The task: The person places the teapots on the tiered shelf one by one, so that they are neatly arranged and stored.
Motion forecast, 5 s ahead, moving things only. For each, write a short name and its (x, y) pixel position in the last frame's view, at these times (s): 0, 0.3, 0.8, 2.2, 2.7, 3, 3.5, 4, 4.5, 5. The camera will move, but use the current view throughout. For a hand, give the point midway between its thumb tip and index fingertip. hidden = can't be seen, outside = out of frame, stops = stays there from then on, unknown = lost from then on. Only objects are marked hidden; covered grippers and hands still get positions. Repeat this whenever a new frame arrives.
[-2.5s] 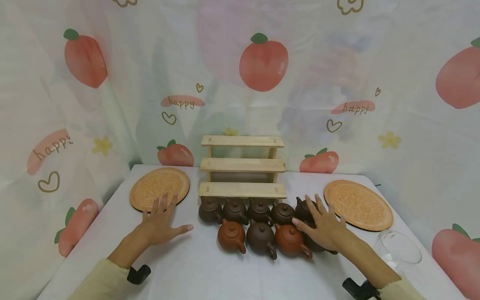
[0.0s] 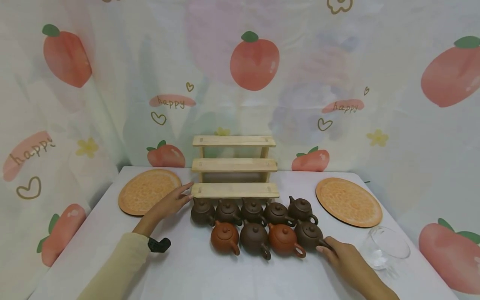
dark brown clay teapot: (309, 236) (309, 235) (310, 229) (284, 155) (270, 138) (265, 136) stops
right hand: (329, 250) (330, 250) (330, 244) (301, 169) (286, 149) (281, 145) (277, 143) (282, 148) (299, 179) (314, 210)

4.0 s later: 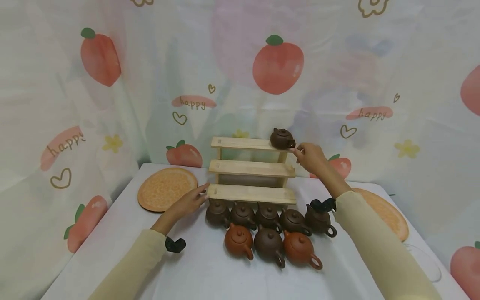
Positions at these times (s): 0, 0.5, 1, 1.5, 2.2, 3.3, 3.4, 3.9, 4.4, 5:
tall dark brown clay teapot: (317, 220) (317, 220) (317, 220) (318, 220) (318, 220) (318, 212) (317, 210) (307, 199) (292, 188) (281, 169)
right hand: (301, 153) (318, 186) (333, 220) (334, 233) (334, 235) (334, 228) (333, 226) (324, 215) (310, 203) (296, 183)

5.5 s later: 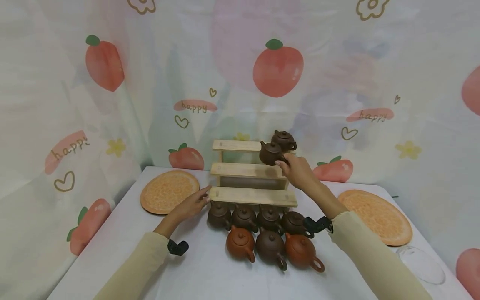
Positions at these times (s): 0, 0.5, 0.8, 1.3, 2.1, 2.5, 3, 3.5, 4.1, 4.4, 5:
tall dark brown clay teapot: (271, 153) (263, 141) (259, 139) stops
right hand: (287, 166) (279, 154) (274, 149) (271, 145) (271, 143) (277, 160) (302, 196) (317, 233) stops

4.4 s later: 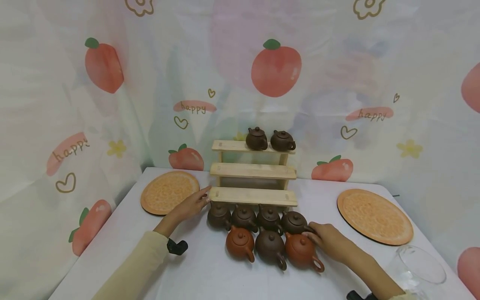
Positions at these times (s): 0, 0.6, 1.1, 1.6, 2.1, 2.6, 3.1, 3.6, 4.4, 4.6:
squat dark brown clay teapot: (294, 223) (296, 222) (295, 222) (291, 209) (277, 192) (253, 172) (238, 149) (230, 136) (229, 140) (229, 140)
right hand: (313, 235) (316, 235) (315, 234) (310, 222) (295, 206) (271, 185) (254, 160) (243, 145) stops

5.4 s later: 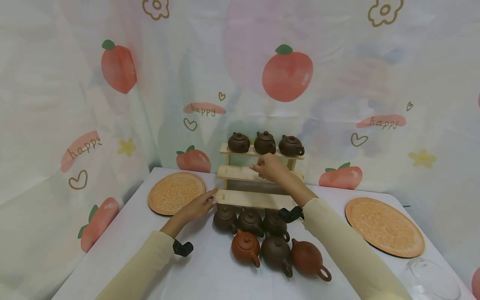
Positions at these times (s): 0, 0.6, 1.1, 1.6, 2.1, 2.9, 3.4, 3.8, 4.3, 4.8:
red clay teapot: (307, 257) (307, 257) (307, 257) (307, 258) (311, 254) (313, 247) (310, 234) (308, 206) (295, 177) (293, 170)
right hand: (262, 170) (302, 214) (321, 264) (324, 276) (327, 269) (329, 264) (329, 252) (325, 224) (313, 193) (309, 184)

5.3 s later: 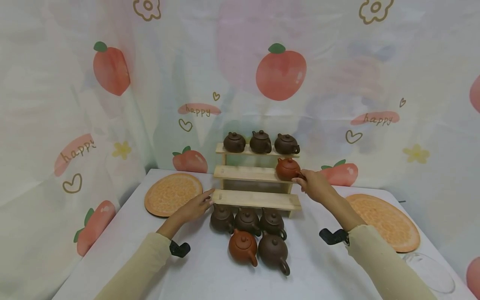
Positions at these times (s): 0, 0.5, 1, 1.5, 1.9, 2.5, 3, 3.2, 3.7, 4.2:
right hand: (304, 182) (305, 183) (307, 192) (294, 232) (291, 234) (291, 235) (292, 237) (293, 236) (293, 235) (293, 227)

